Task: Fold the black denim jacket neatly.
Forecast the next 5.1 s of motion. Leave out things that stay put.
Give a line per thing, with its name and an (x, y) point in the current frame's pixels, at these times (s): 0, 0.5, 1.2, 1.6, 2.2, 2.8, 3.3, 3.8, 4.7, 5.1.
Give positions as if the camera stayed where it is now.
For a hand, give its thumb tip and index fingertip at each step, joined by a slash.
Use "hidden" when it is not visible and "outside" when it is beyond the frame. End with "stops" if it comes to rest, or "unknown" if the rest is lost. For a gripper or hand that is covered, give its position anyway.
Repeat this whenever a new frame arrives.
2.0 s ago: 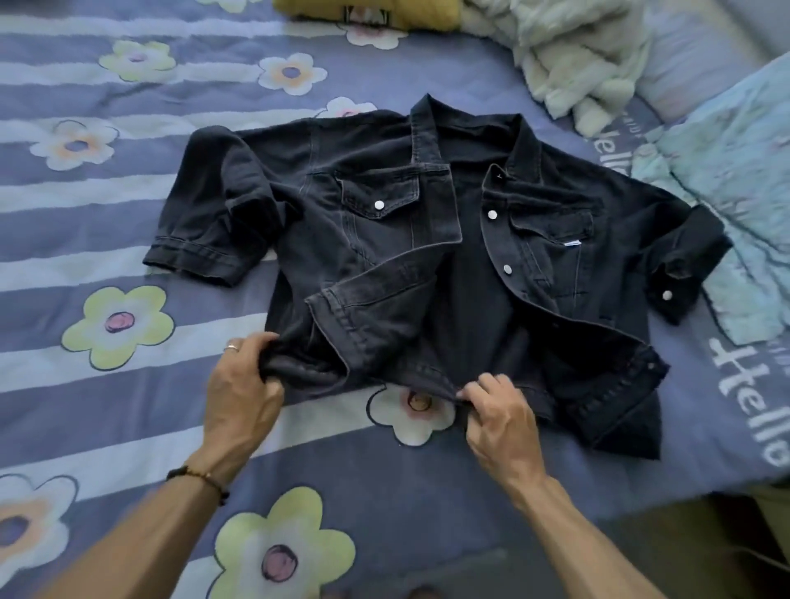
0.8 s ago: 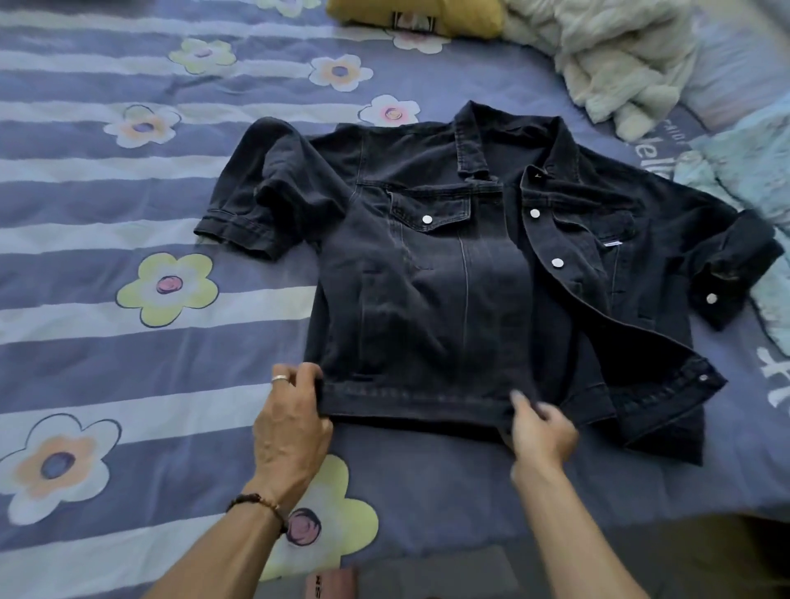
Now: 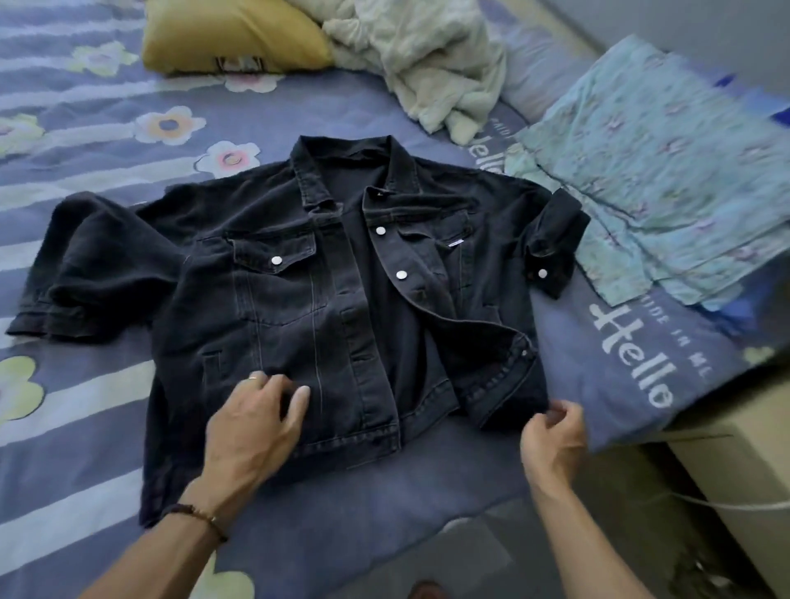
black denim jacket: (364, 303) (387, 298) (384, 306) (376, 312) (376, 300) (360, 278) (355, 256) (356, 269) (357, 254) (355, 272)
left hand: (309, 389)/(290, 394) (498, 287)/(499, 341) (417, 396)/(387, 357) (426, 374)/(405, 380) (410, 256)/(385, 252) (390, 186)/(360, 184) (322, 169)/(327, 155) (328, 176)/(324, 172) (301, 154)/(277, 130) (375, 188)/(351, 182)
right hand: (537, 419)/(547, 406) (545, 398)/(544, 399) (615, 430)/(619, 420) (545, 434)/(533, 367) (465, 258)/(467, 249) (460, 187)/(473, 174) (428, 158)/(415, 143) (365, 186)/(362, 180) (378, 141)/(384, 140) (448, 168)/(458, 172)

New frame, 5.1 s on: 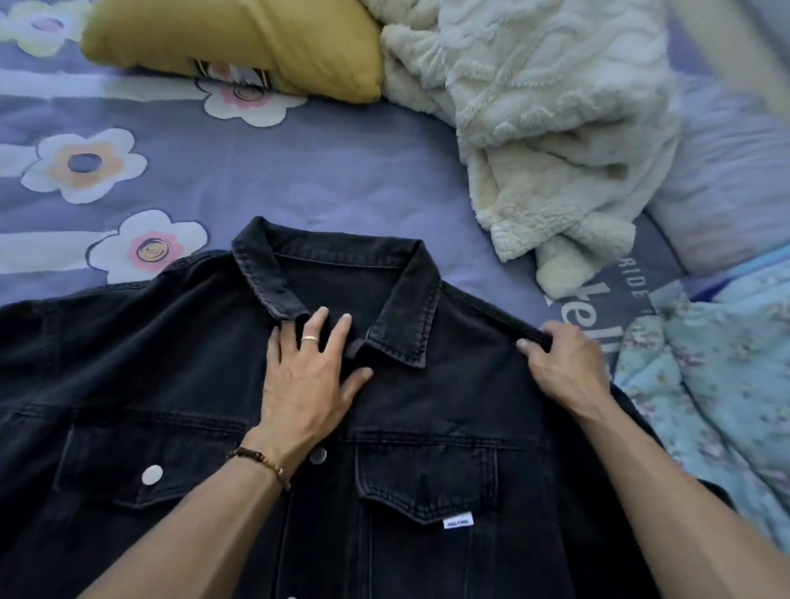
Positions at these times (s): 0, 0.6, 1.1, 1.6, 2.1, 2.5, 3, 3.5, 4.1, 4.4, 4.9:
black denim jacket: (302, 482) (292, 519) (299, 564) outside (279, 584) (292, 544) (292, 544) (249, 534) (158, 597) outside (258, 594)
left hand: (370, 365)/(341, 324) outside/(523, 475) (545, 593)/(517, 495) outside (178, 591)/(113, 554) (354, 559)/(312, 477) outside outside outside outside outside
right hand: (516, 341)/(531, 353) (675, 466)/(680, 452) (707, 515)/(734, 485) (537, 532)/(535, 502) (462, 598)/(475, 526) (477, 445)/(512, 391) (146, 486)/(192, 405) outside/(68, 408) outside (129, 519)/(165, 507) (308, 555)/(298, 545)

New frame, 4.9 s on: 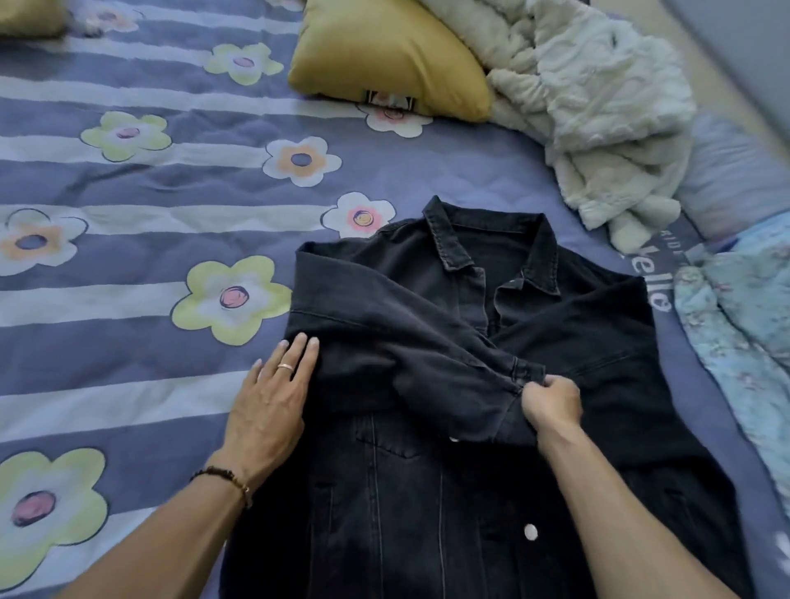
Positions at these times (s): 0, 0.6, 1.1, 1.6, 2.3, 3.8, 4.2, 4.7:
black denim jacket: (488, 426) (478, 409) (438, 379) (421, 380) (438, 438) (538, 428) stops
left hand: (269, 422)/(305, 351) (259, 438)/(285, 362) (268, 442)/(278, 357) (278, 418)/(273, 353) (251, 564)/(231, 598) (507, 481)/(410, 477) (498, 481)/(407, 473) (574, 507)/(513, 485)
right hand: (528, 391)/(517, 388) (359, 351)/(368, 307) (303, 257)/(327, 264) (310, 362)/(292, 321) (318, 377)/(263, 374) (461, 444)/(410, 412) (405, 332)/(390, 288) (540, 463)/(495, 434)

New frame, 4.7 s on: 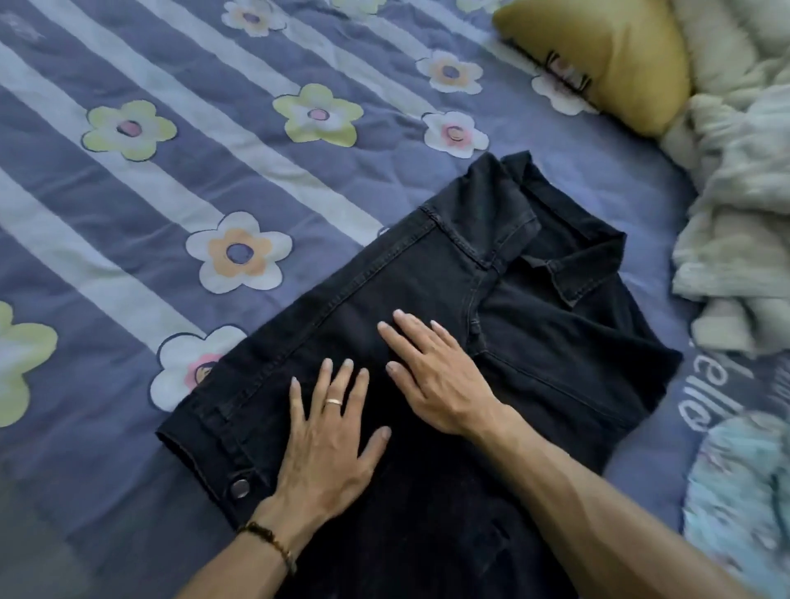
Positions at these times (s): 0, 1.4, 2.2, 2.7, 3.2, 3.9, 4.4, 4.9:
black denim jacket: (426, 395) (398, 365) (413, 343) (413, 343) (413, 343) (428, 321) (441, 325) (440, 331)
left hand: (387, 425)/(362, 371) (401, 408)/(404, 418) (464, 330)/(445, 286) (425, 363)/(455, 295) (243, 478)/(294, 431) (255, 370)/(288, 356) (316, 303)/(282, 317) (346, 310)/(334, 295)
right hand: (390, 359)/(382, 321) (557, 302)/(555, 301) (502, 261)/(552, 241) (470, 333)/(510, 325) (260, 501)/(328, 457) (372, 477)/(384, 442) (430, 433)/(423, 471) (312, 443)/(365, 388)

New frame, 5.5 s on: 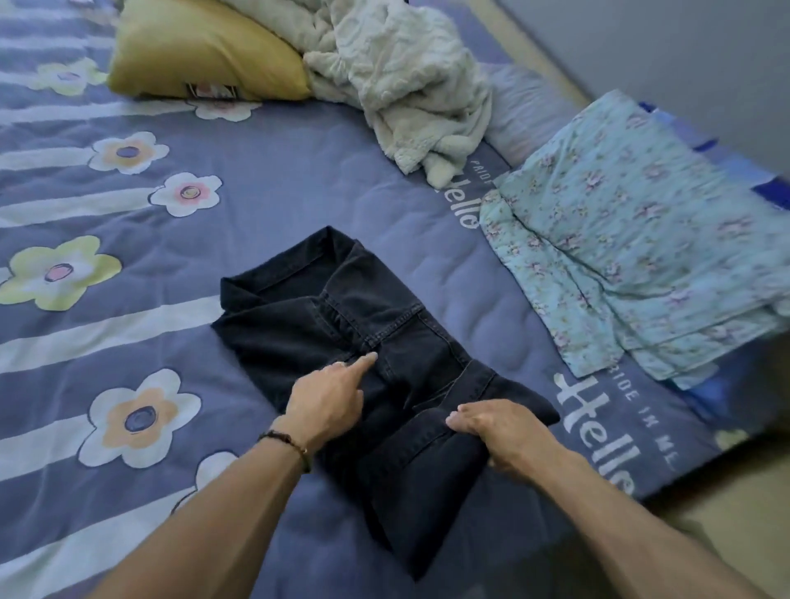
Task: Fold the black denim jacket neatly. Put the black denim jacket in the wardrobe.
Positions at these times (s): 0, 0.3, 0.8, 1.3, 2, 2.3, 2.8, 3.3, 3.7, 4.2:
black denim jacket: (377, 377) (371, 380) (351, 343) (333, 312) (325, 309) (329, 314) (325, 312) (325, 312) (329, 310) (378, 312)
left hand: (362, 385)/(376, 350) (364, 392)/(386, 364) (314, 311)/(354, 344) (273, 303)/(265, 304) (247, 307)/(257, 336) (257, 358)/(270, 379) (307, 315)/(296, 290) (293, 318)/(245, 306) (296, 344)/(246, 314) (316, 328)/(293, 274)
right hand: (482, 446)/(454, 425) (479, 451)/(450, 428) (452, 358)/(435, 353) (317, 238)/(322, 212) (376, 247)/(401, 265) (404, 276)/(421, 294) (322, 298)/(309, 275) (337, 279)/(335, 246) (371, 298)/(358, 257) (446, 311)/(443, 266)

